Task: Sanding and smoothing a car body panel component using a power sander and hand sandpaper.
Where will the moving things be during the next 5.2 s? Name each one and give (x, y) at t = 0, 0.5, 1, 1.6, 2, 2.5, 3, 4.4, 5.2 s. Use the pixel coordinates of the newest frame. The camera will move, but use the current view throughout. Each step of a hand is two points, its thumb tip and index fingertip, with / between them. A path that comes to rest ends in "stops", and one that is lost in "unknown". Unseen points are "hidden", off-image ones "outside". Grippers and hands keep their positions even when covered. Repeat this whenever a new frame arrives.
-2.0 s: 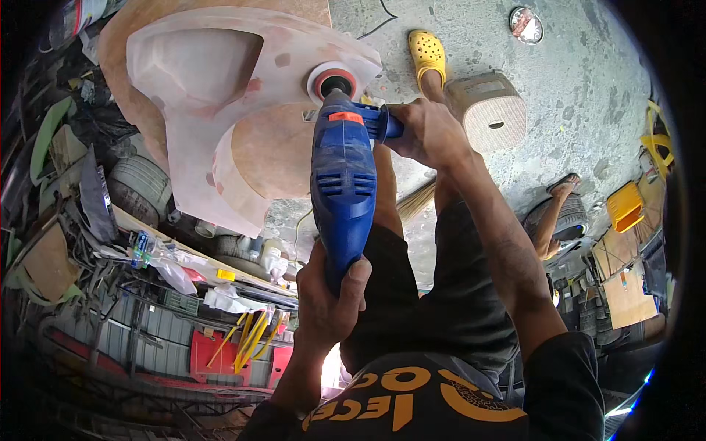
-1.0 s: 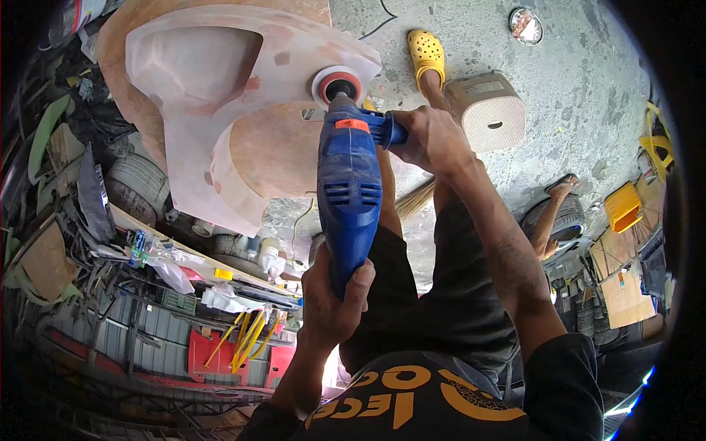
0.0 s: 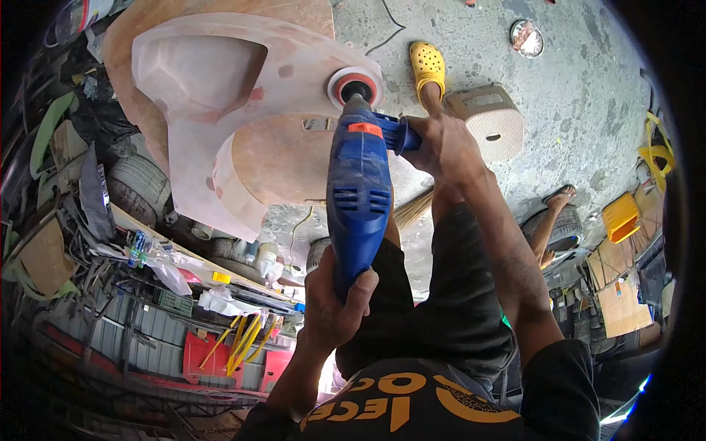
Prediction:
blue power drill with sanding disc: (360, 195) (311, 187) (272, 179) (282, 178) (284, 174) (295, 180) (277, 179) (276, 164) (281, 166)
left hand: (369, 271)/(363, 256) (316, 255)/(329, 251) (271, 247)/(295, 243) (277, 244)/(308, 244) (279, 243)/(309, 233) (294, 247)/(322, 243) (270, 246)/(305, 247) (268, 232)/(305, 235) (275, 236)/(307, 236)
right hand: (404, 146)/(406, 131) (365, 134)/(367, 121) (325, 129)/(325, 109) (336, 118)/(336, 102) (339, 115)/(337, 98) (346, 114)/(347, 102) (334, 119)/(332, 101) (329, 101)/(331, 88) (335, 104)/(333, 91)

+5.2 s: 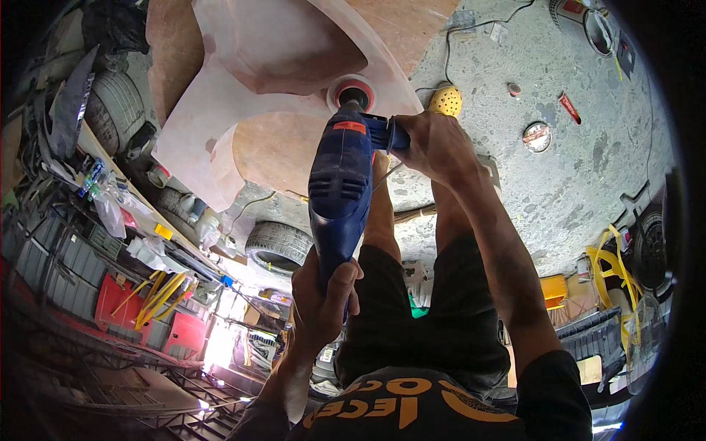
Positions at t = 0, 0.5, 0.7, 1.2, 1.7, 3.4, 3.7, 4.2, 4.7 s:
blue power drill with sanding disc: (340, 185) (336, 188) (349, 185) (312, 193) (400, 263) (623, 276) (598, 258) (539, 260) (377, 276)
pale pink car fender panel: (260, 94) (260, 94) (260, 94) (260, 94) (260, 94) (315, 58) (277, 86) (281, 96) (252, 141)
left hand: (344, 260)/(352, 259) (340, 259)/(351, 260) (353, 261)/(358, 263) (317, 260)/(331, 256) (286, 202)/(290, 190) (345, 60)/(325, 71) (314, 87)/(271, 87) (306, 94)/(255, 81) (327, 329)/(332, 300)
right hand: (395, 146)/(398, 133) (390, 147)/(395, 135) (396, 150)/(402, 135) (364, 150)/(368, 140) (408, 232)/(413, 224) (559, 209)/(546, 198) (563, 216)/(547, 204) (562, 245)/(551, 230) (384, 254)/(391, 242)

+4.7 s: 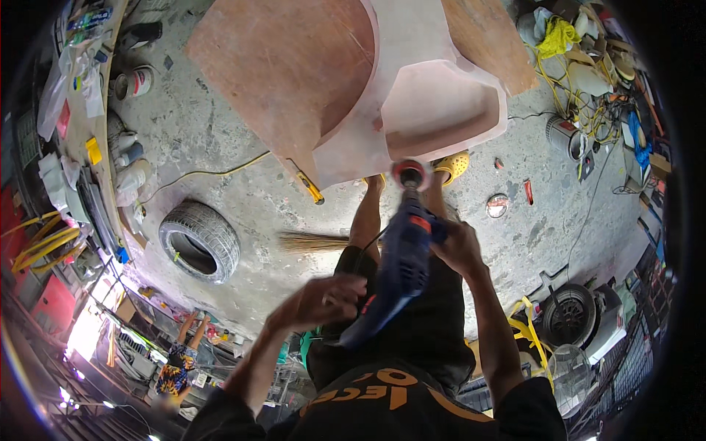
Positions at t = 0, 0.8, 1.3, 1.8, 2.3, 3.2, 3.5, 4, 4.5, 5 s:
blue power drill with sanding disc: (404, 262) (368, 207) (371, 202) (370, 201) (368, 199) (371, 196) (374, 195) (374, 196) (375, 195) (378, 190)
left hand: (353, 313)/(360, 278) (381, 256)/(367, 262) (388, 242)/(379, 251) (389, 237)/(380, 246) (384, 231)/(379, 240) (387, 229)/(383, 233) (393, 230)/(387, 236) (395, 228)/(387, 233) (397, 227)/(386, 235) (401, 222)/(389, 232)
right hand: (424, 237)/(430, 229) (396, 186)/(398, 176) (404, 175)/(406, 168) (403, 175)/(402, 165) (403, 171)/(401, 160) (408, 167)/(404, 158) (406, 162)/(406, 159) (406, 162)/(404, 158) (408, 165)/(407, 161) (407, 163)/(405, 155)

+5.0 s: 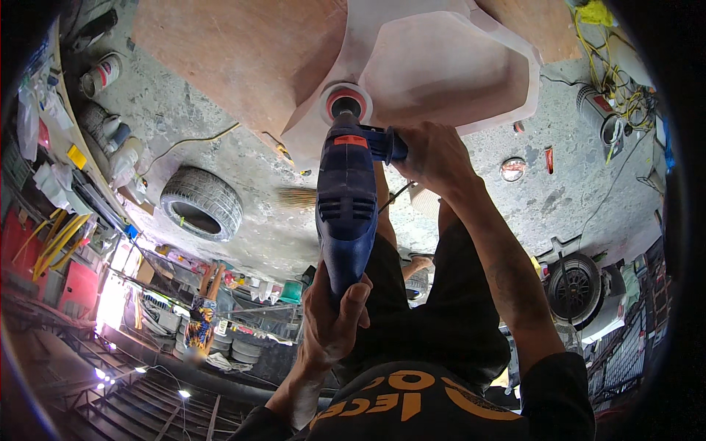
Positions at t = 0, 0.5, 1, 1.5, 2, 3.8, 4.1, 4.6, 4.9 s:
blue power drill with sanding disc: (346, 205) (335, 213) (343, 207) (351, 224) (377, 215) (392, 186) (390, 201) (387, 206) (395, 184)
left hand: (356, 281)/(355, 263) (345, 284)/(350, 274) (352, 282)/(356, 275) (361, 291)/(372, 270) (386, 289)/(395, 269) (404, 274)/(420, 249) (400, 283)/(421, 262) (399, 289)/(419, 260) (409, 273)/(423, 252)
right hand: (393, 151)/(391, 141) (386, 162)/(387, 150) (399, 156)/(394, 144) (398, 164)/(395, 151) (409, 150)/(405, 140) (417, 117)/(412, 95) (420, 128)/(410, 107) (416, 128)/(408, 111) (417, 111)/(414, 92)

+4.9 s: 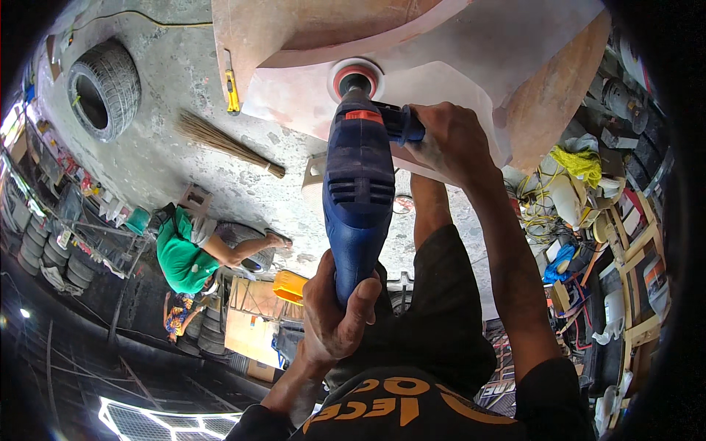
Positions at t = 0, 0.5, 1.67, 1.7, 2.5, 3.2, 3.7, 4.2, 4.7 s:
blue power drill with sanding disc: (360, 187) (335, 193) (318, 212) (317, 213) (353, 202) (358, 202) (345, 213) (344, 206) (296, 243)
left hand: (372, 282)/(362, 260) (343, 284)/(348, 251) (325, 291)/(334, 259) (324, 292)/(334, 260) (364, 288)/(355, 269) (369, 290)/(359, 267) (355, 295)/(354, 276) (356, 290)/(353, 268) (322, 308)/(320, 282)
right hand: (403, 136)/(412, 121) (390, 144)/(396, 124) (372, 153)/(377, 139) (374, 154)/(376, 140) (394, 154)/(399, 139) (400, 160)/(402, 137) (389, 165)/(389, 145) (390, 155)/(394, 137) (343, 191)/(343, 180)

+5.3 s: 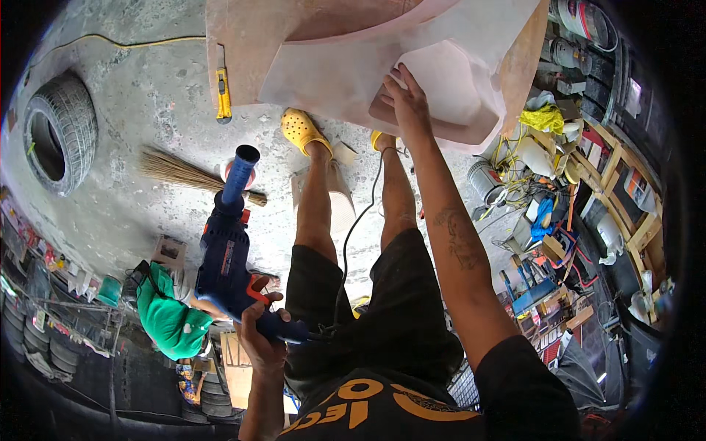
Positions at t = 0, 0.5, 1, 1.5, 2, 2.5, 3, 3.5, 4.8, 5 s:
blue power drill with sanding disc: (226, 259) (226, 255) (221, 255) (220, 250) (221, 254) (255, 268) (275, 293) (300, 288) (267, 246) (256, 214)
left hand: (259, 308)/(255, 284) (252, 300)/(257, 276) (246, 298)/(252, 275) (245, 296)/(246, 272) (254, 303)/(261, 281) (293, 323)/(285, 295) (316, 330)/(302, 308) (338, 323)/(329, 303) (304, 310)/(298, 289) (288, 293)/(277, 276)
right hand: (384, 75)/(394, 65) (376, 84)/(385, 74) (392, 66)/(393, 69) (396, 70)/(395, 73) (441, 187)/(449, 183) (340, 144)/(351, 101) (344, 158)/(336, 117) (293, 121)/(275, 77) (350, 189)/(344, 149) (325, 170)/(345, 151)

